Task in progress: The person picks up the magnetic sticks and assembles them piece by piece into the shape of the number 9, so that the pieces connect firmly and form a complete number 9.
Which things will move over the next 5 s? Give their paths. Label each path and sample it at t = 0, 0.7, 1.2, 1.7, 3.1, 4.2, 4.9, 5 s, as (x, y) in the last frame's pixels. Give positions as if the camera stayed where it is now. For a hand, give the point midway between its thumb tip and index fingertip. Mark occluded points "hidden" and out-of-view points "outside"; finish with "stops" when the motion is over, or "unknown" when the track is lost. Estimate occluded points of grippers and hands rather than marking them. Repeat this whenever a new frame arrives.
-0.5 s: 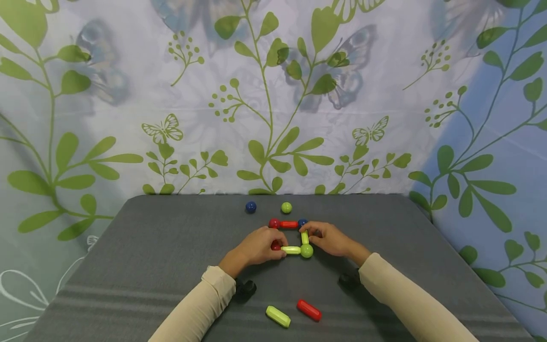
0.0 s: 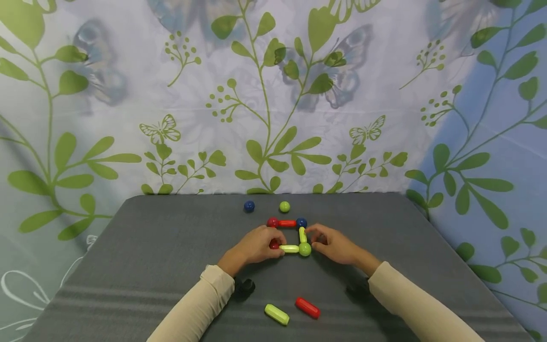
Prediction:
red magnetic stick: (308, 308) (308, 308) (304, 304) (306, 295) (312, 264) (307, 263) stops
right hand: (312, 240) (311, 281) (309, 305) (313, 300) (317, 265) (313, 266) stops

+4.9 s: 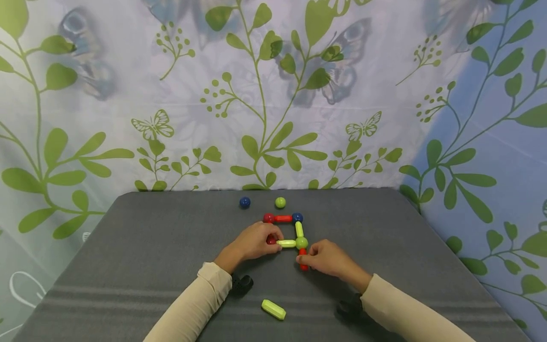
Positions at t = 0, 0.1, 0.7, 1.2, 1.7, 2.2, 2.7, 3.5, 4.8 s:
lime green magnetic ball: (280, 202) (280, 202) (280, 202) (280, 202) (279, 203) (281, 202) (304, 216) (308, 274) (303, 272)
right hand: (309, 264) (309, 265) (310, 229) (296, 195) (285, 201) (286, 203) (308, 218) (312, 276) (308, 276)

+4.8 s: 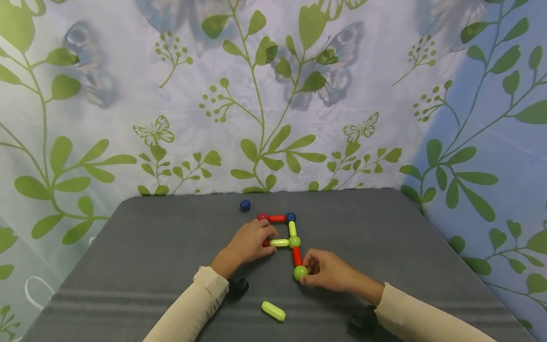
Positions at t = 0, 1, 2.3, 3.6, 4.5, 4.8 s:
lime green magnetic stick: (273, 311) (274, 309) (281, 275) stops
blue magnetic ball: (245, 205) (245, 205) (245, 205) (245, 205) (241, 216) (238, 221)
left hand: (280, 245) (272, 304) (279, 280) (247, 208) (245, 215) (244, 224)

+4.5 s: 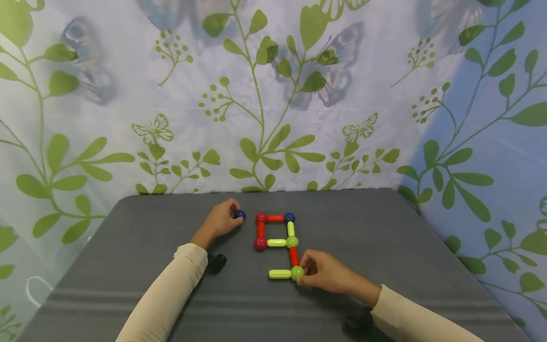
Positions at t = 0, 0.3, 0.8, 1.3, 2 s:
blue magnetic ball: (240, 216) (237, 221) (250, 265) (260, 275) (260, 275)
left hand: (244, 215) (243, 223) (255, 266) (264, 277) (265, 278)

